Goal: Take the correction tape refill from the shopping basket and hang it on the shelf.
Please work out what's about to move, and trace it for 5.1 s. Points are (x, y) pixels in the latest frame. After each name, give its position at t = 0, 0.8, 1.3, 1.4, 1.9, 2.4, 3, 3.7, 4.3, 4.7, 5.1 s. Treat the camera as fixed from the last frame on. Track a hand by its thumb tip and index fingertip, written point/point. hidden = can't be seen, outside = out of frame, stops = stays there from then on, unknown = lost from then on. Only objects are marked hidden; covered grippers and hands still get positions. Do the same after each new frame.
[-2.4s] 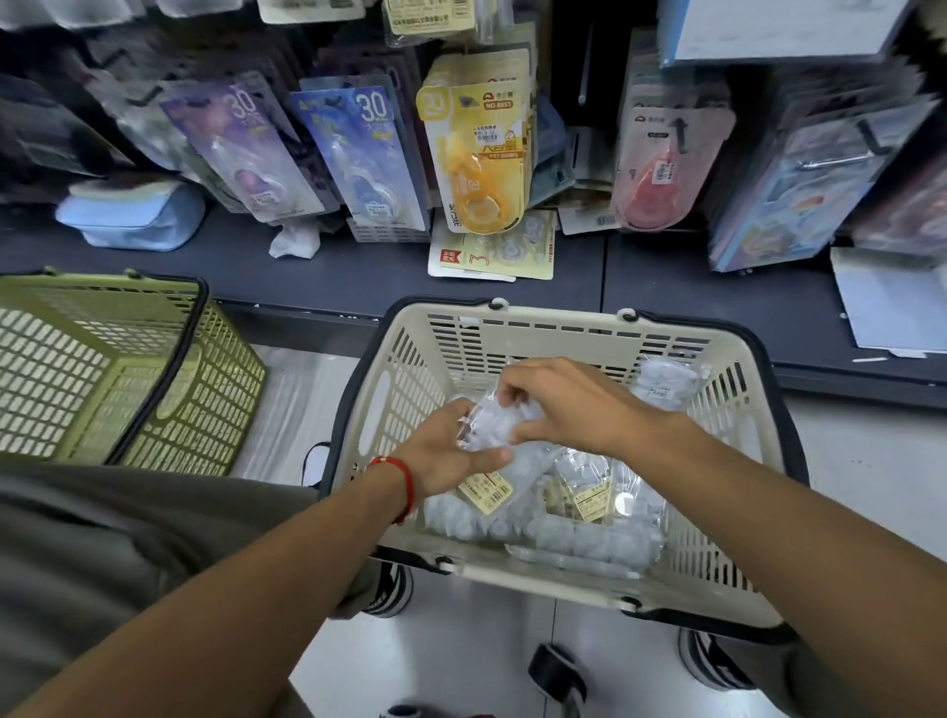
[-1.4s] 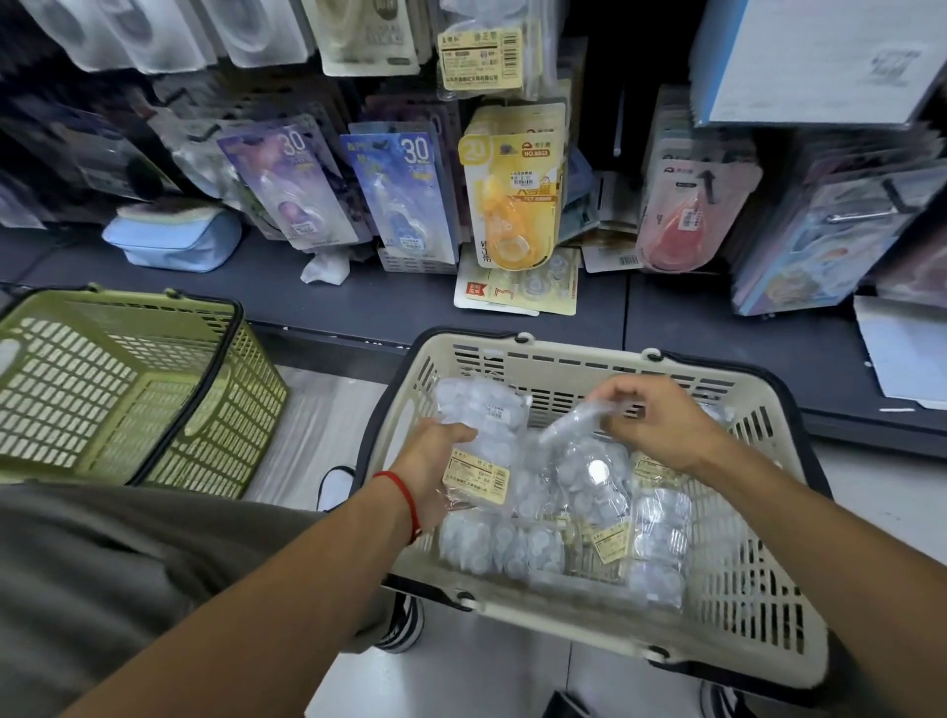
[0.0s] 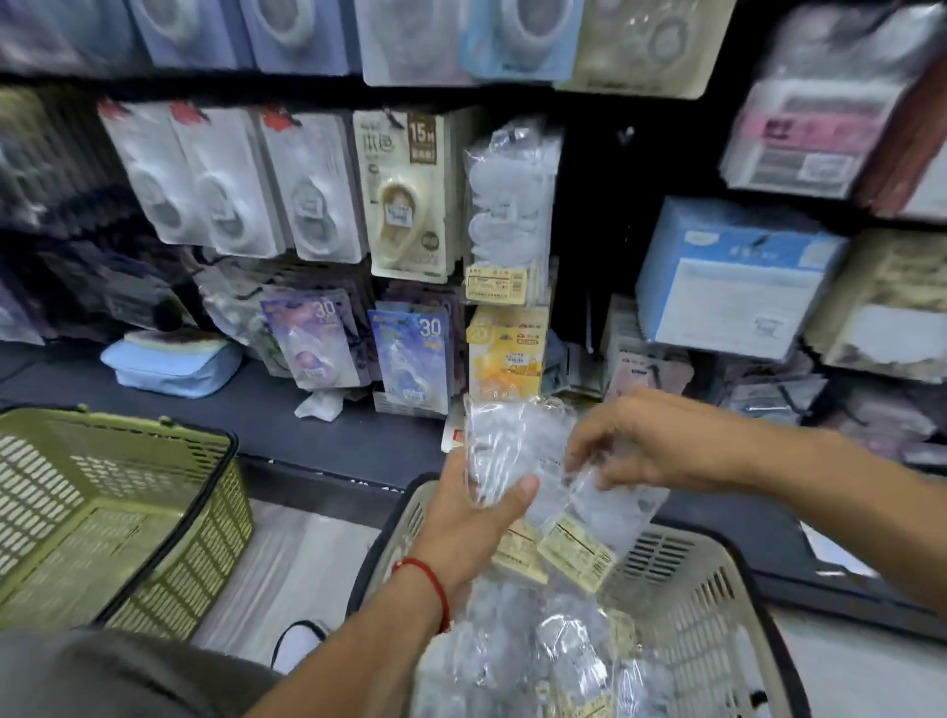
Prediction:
clear correction tape refill pack with yellow label: (511, 474) (465, 227) (437, 225) (439, 229) (476, 248) (472, 260) (428, 242) (379, 235) (388, 233) (439, 240) (488, 265)
clear correction tape refill pack with yellow label: (599, 521) (549, 215) (613, 229) (607, 229) (592, 128) hidden hidden hidden hidden hidden hidden
clear correction tape refill pack with yellow label: hidden hidden hidden hidden (535, 273) (624, 232) (609, 228) (597, 186) hidden hidden hidden
clear correction tape refill pack with yellow label: hidden hidden hidden hidden hidden hidden hidden hidden (628, 244) (608, 222) hidden
left hand: (538, 481)/(508, 450) (524, 191)/(443, 191) (476, 229)/(414, 191) (476, 228)/(414, 190) (523, 233)/(483, 231) (487, 243)/(459, 235) (440, 214)/(400, 210) (388, 212)/(343, 209) (394, 209)/(361, 205) (459, 227)/(422, 220) (503, 243)/(485, 231)
right hand: (593, 486)/(568, 468) (585, 213)/(563, 231) (635, 205)/(616, 234) (624, 217)/(620, 228) (543, 265)/(540, 261) (651, 193)/(635, 208) (617, 242)/(656, 204) (510, 211)/(534, 217) (658, 189)/(676, 196) (631, 202)/(647, 179) (621, 219)/(614, 251)

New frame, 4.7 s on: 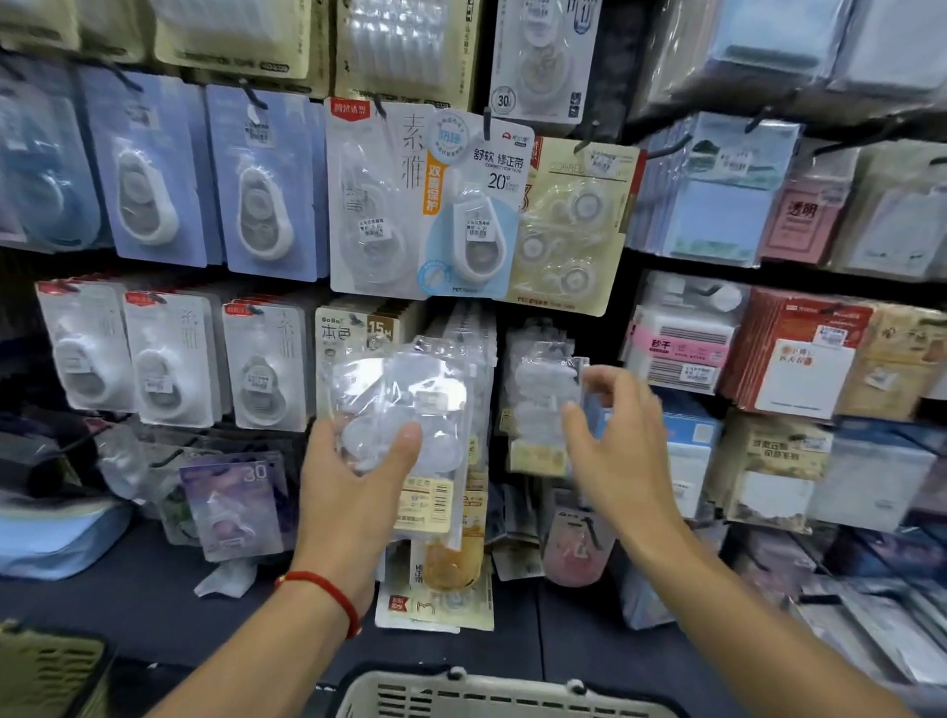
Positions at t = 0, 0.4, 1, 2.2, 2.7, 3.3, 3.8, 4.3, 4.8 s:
clear correction tape refill pack with yellow label: (397, 429) (443, 447) (435, 439) (553, 427) (537, 376) (538, 414) stops
clear correction tape refill pack with yellow label: hidden (540, 439) (557, 428) hidden hidden hidden hidden hidden hidden
left hand: (418, 423)/(383, 415) (457, 434)/(439, 419) (437, 443)/(437, 419) (513, 468)/(515, 428) (474, 491)/(488, 412) (392, 693)/(435, 644) outside outside outside
right hand: (562, 398)/(573, 379) (556, 413)/(551, 435) (570, 396)/(561, 409) (565, 410)/(563, 430) (516, 451)/(513, 391) (509, 594)/(494, 575) outside outside outside

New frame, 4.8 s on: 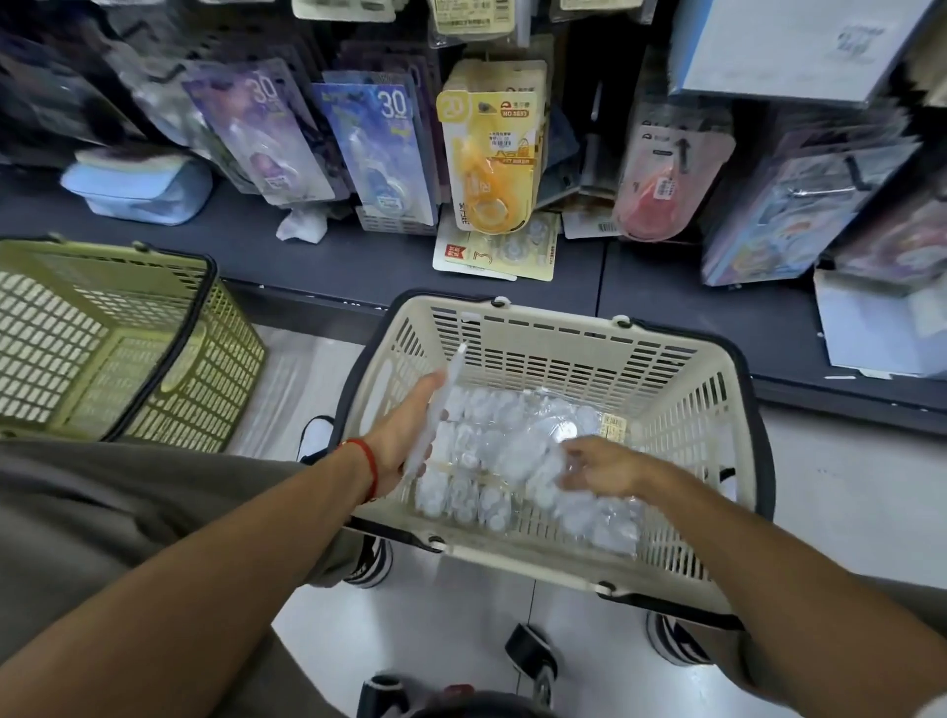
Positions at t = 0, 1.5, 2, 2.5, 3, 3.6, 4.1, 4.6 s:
clear correction tape refill pack with yellow label: (436, 412) (477, 406) (463, 414) (483, 331) outside outside outside outside
clear correction tape refill pack with yellow label: hidden (612, 502) (611, 511) (581, 324) outside outside outside hidden
left hand: (444, 368)/(447, 408) (501, 390)/(463, 374) (485, 419)/(436, 384) (530, 332)/(467, 292) outside outside outside outside
right hand: (557, 486)/(551, 454) (523, 406)/(532, 403) (586, 490)/(622, 449) (576, 306)/(568, 280) outside outside outside outside

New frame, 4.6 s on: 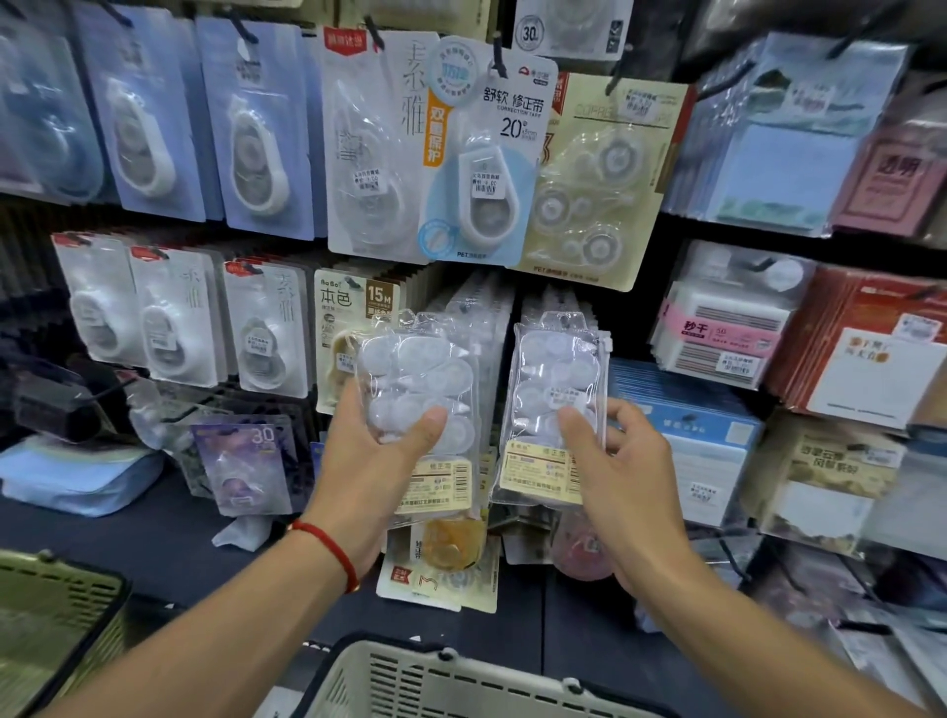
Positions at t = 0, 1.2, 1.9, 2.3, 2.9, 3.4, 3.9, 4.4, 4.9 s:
clear correction tape refill pack with yellow label: (422, 417) (434, 426) (547, 410) (551, 411) (547, 348) (546, 363) stops
left hand: (448, 409)/(398, 358) (439, 427)/(432, 401) (513, 466)/(498, 389) (513, 463)/(505, 399) (448, 477)/(481, 395) (424, 572)/(456, 535) outside outside outside
right hand: (567, 399)/(566, 405) (574, 401)/(570, 406) (582, 403)/(582, 399) (586, 401)/(586, 396) (525, 438)/(530, 364) (518, 489)/(507, 470) outside outside outside

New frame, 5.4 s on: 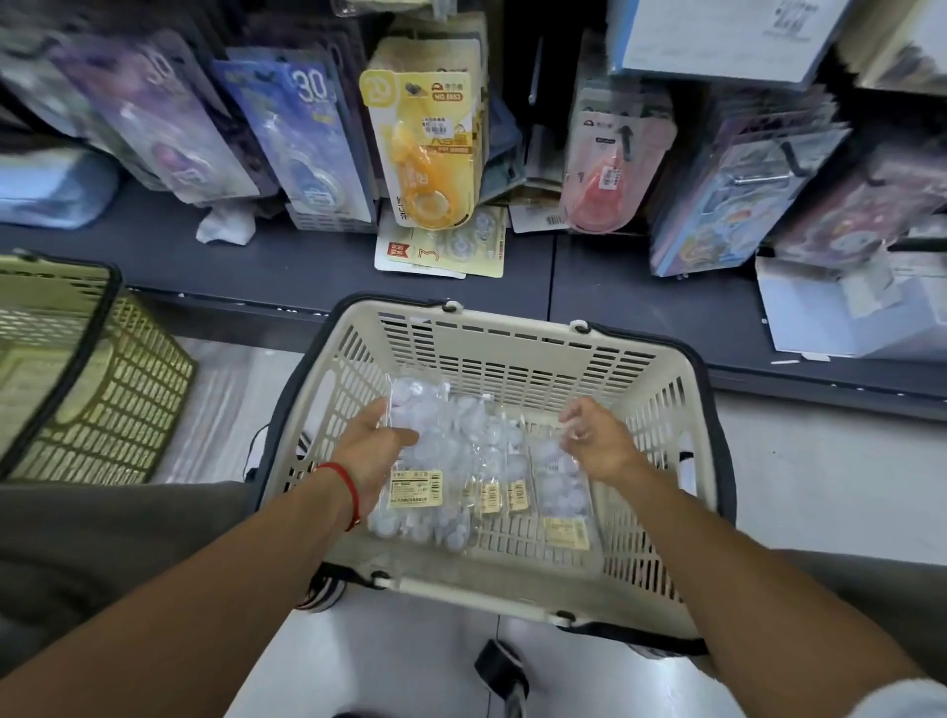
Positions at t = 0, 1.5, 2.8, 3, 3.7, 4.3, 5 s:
clear correction tape refill pack with yellow label: (420, 441) (367, 403) (286, 285) (224, 101) outside outside outside
clear correction tape refill pack with yellow label: hidden hidden (383, 304) (376, 53) outside outside hidden
clear correction tape refill pack with yellow label: (562, 496) (430, 445) hidden hidden hidden outside outside
left hand: (417, 439)/(400, 403) (384, 397)/(387, 365) (299, 262)/(258, 239) (221, 23)/outside outside outside outside
right hand: (569, 440)/(562, 424) (414, 377)/(420, 381) (435, 295)/(403, 290) (425, 31)/(411, 37) outside outside outside

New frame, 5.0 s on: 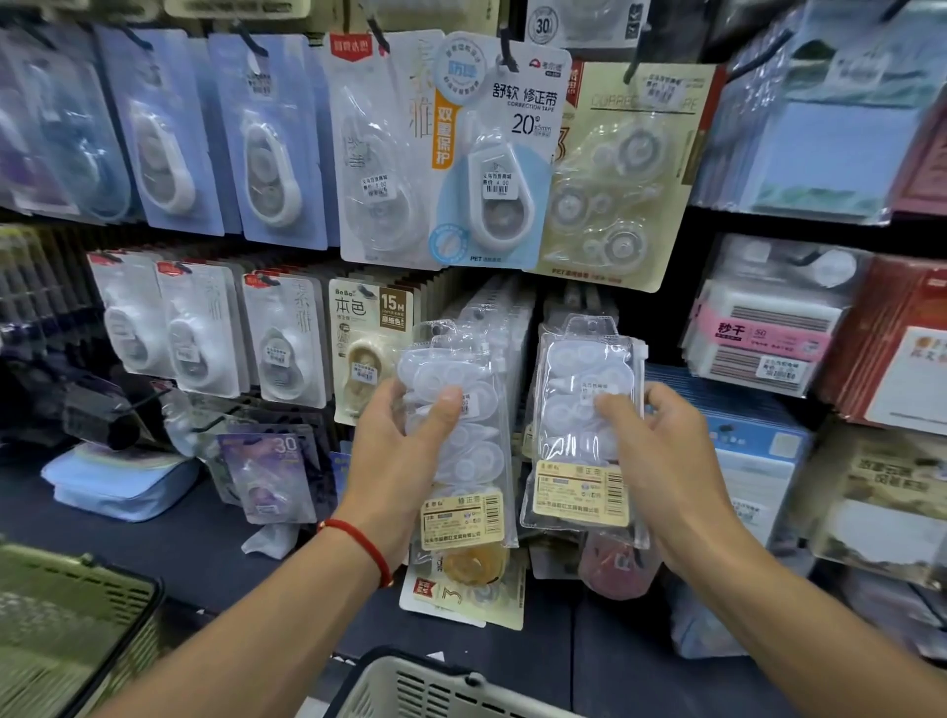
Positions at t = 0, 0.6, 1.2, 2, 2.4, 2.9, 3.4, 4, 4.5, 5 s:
clear correction tape refill pack with yellow label: (456, 444) (465, 426) (463, 429) (569, 425) (574, 427) (573, 412) (569, 350) (564, 404) hidden hidden
clear correction tape refill pack with yellow label: (586, 426) (580, 361) hidden hidden hidden hidden hidden hidden hidden hidden
clear correction tape refill pack with yellow label: hidden (506, 461) (580, 430) hidden hidden hidden hidden hidden hidden hidden
left hand: (461, 390)/(439, 373) (516, 394)/(474, 371) (462, 416)/(454, 374) (522, 452)/(509, 386) (517, 465)/(519, 398) (510, 466)/(527, 406) (450, 495)/(494, 421) outside outside outside
right hand: (595, 389)/(594, 408) (521, 424)/(527, 448) (594, 385)/(594, 413) (588, 390)/(581, 409) (596, 387)/(593, 416) (582, 429)/(600, 371) (539, 445)/(549, 368) outside outside outside

